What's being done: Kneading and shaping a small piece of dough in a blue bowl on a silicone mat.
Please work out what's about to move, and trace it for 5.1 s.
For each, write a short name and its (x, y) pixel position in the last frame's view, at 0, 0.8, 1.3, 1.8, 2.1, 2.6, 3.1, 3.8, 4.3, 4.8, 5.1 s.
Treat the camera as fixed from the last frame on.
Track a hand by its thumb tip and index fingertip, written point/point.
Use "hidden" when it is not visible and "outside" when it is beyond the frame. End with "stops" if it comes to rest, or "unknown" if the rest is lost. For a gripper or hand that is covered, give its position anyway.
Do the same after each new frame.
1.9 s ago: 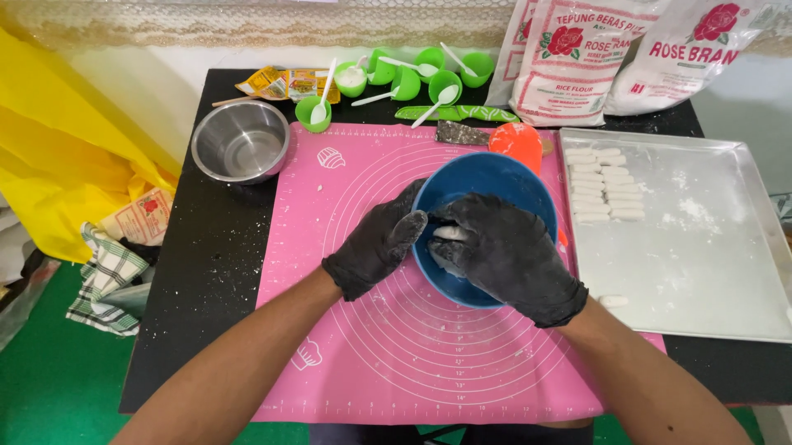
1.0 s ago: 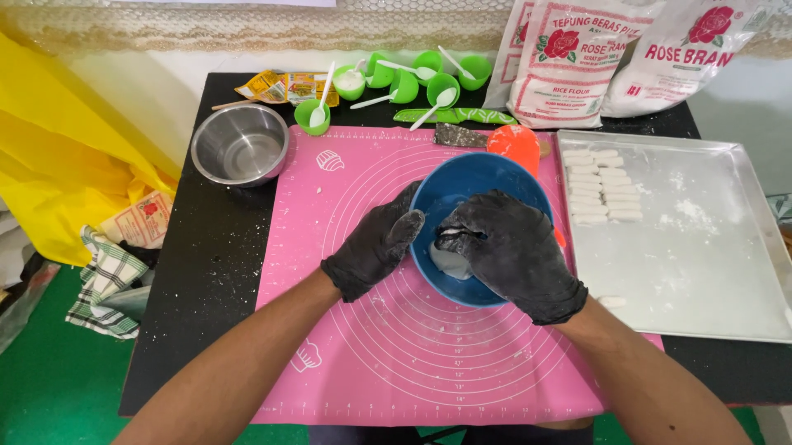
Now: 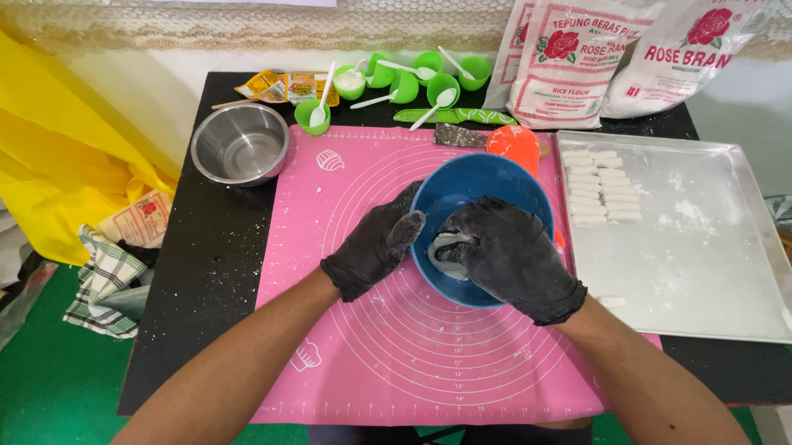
right hand: (457, 245)/(456, 228) (426, 264)/(433, 228) (441, 259)/(442, 226) (441, 255)/(444, 235) (435, 264)/(444, 239) (445, 255)/(445, 240) (455, 236)/(455, 230) (446, 255)/(448, 240) (450, 254)/(445, 241) (432, 260)/(438, 241) (443, 259)/(448, 245)

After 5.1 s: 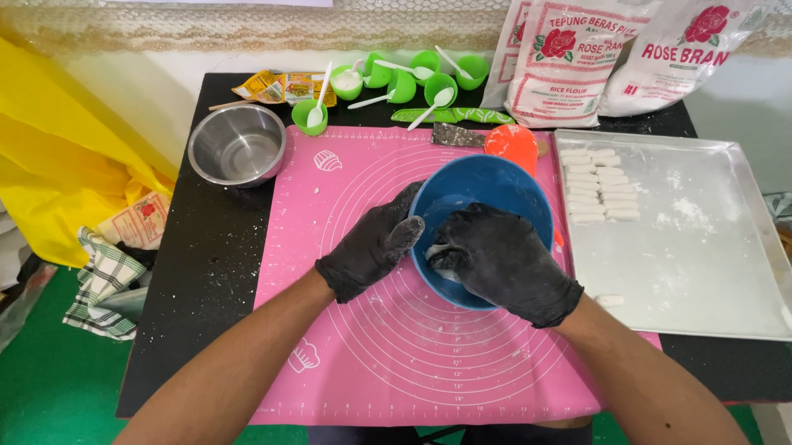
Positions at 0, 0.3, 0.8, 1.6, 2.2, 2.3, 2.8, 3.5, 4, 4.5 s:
right hand: (441, 260)/(446, 245) (440, 259)/(443, 245) (439, 263)/(442, 245) (430, 267)/(436, 235) (437, 262)/(438, 247) (435, 263)/(436, 245) (435, 265)/(433, 241) (430, 260)/(427, 228) (436, 265)/(430, 237) (435, 266)/(439, 238)

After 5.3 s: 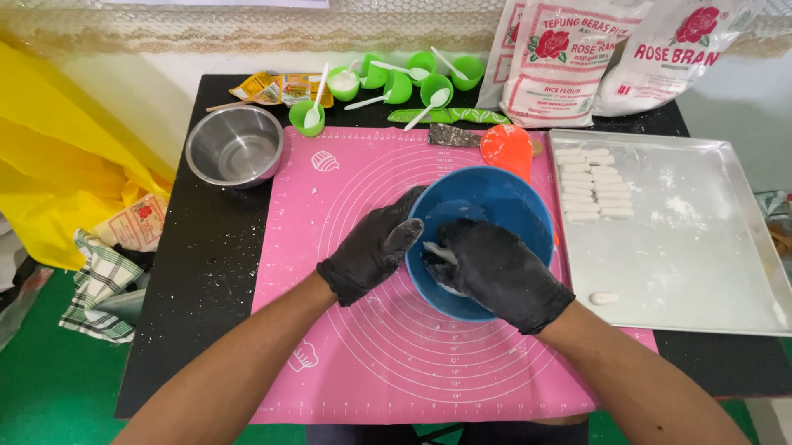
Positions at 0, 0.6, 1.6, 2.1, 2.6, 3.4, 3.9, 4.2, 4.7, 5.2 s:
blue plastic bowl: (479, 242) (473, 221) (471, 239) (479, 232) (474, 236) (474, 238) (476, 241) (476, 239) (473, 236) (472, 234)
lump of white dough: (447, 265) (439, 249) (438, 265) (446, 256) (443, 263) (446, 270) (448, 272) (451, 272) (467, 255) (446, 255)
left hand: (425, 217)/(447, 190) (435, 221)/(432, 176) (417, 214)/(439, 194) (433, 236)/(435, 190) (426, 224)/(435, 187) (425, 226)/(442, 210) (428, 229)/(444, 207) (428, 226)/(443, 198) stops
right hand: (423, 268)/(439, 249) (436, 266)/(436, 230) (455, 278)/(432, 260) (448, 274)/(439, 243) (444, 280)/(430, 240) (450, 285)/(426, 249) (444, 288)/(425, 253) (446, 283)/(427, 246) (458, 272)/(442, 236) (465, 277)/(444, 229)

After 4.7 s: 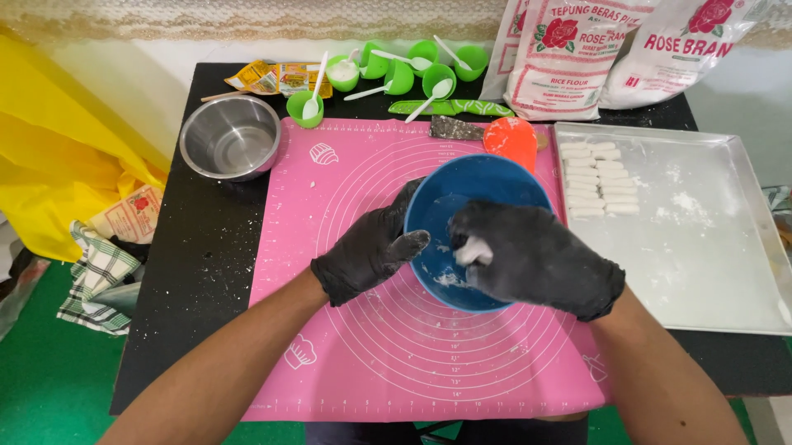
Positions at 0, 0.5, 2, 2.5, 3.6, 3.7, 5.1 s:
lump of white dough: (473, 252) (451, 252) (441, 261) (455, 276) (448, 265) (452, 265) (453, 227)
right hand: (463, 269)/(447, 232) (470, 274)/(449, 225) (435, 273)/(418, 242) (449, 294)/(424, 268) (447, 258)/(444, 246) (451, 258)/(446, 241) (448, 246)/(446, 197)

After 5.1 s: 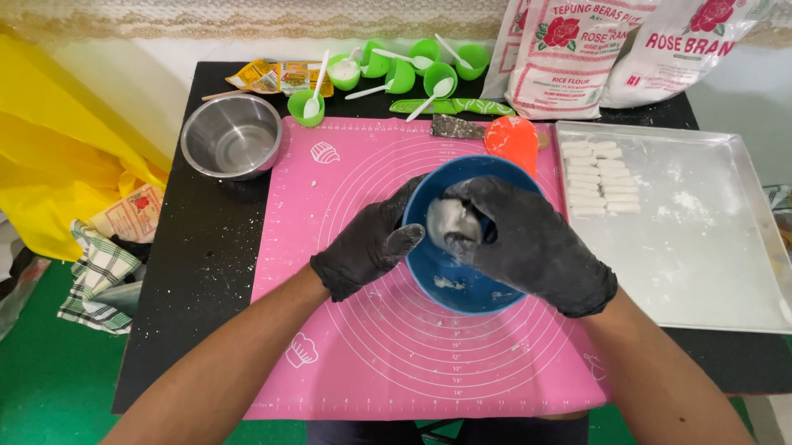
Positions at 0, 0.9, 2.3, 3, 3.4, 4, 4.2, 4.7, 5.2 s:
lump of white dough: (453, 225) (451, 246) (449, 258) (469, 227) (449, 209) (443, 258) (466, 257) (444, 212) (461, 195)
right hand: (448, 245)/(447, 196) (446, 261)/(439, 212) (464, 270)/(445, 236) (481, 248)/(469, 221) (449, 233)/(449, 191) (456, 270)/(434, 238) (473, 270)/(455, 235) (437, 219)/(448, 189) (457, 192)/(480, 160)

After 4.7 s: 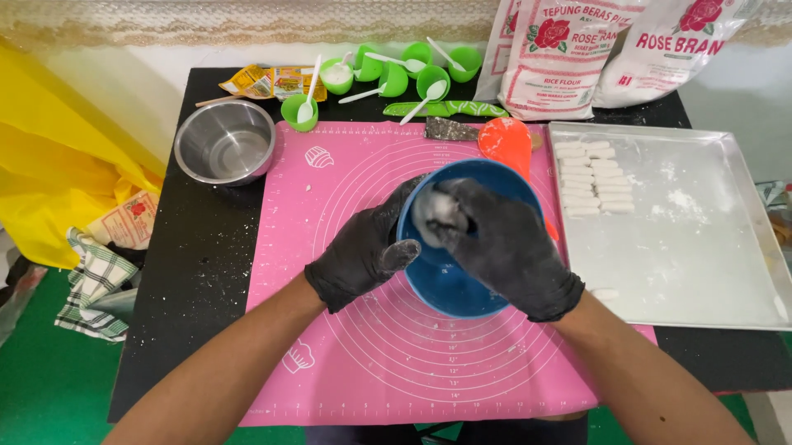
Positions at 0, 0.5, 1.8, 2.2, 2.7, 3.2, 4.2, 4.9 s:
lump of white dough: (439, 215) (456, 197) (440, 231) (428, 252) (430, 255) (436, 265) (430, 224) (458, 234)
left hand: (432, 236)/(441, 189) (427, 227)/(440, 193) (406, 206)/(423, 189) (411, 213)/(427, 192) (413, 216)/(429, 195) (427, 224)/(430, 201) (418, 212)/(431, 194) (430, 219)/(428, 180)
right hand: (433, 221)/(444, 192) (452, 195)/(474, 163) (453, 234)/(451, 190) (432, 266)/(422, 224) (430, 277)/(430, 241) (450, 293)/(421, 266) (442, 240)/(422, 209) (462, 253)/(454, 225)

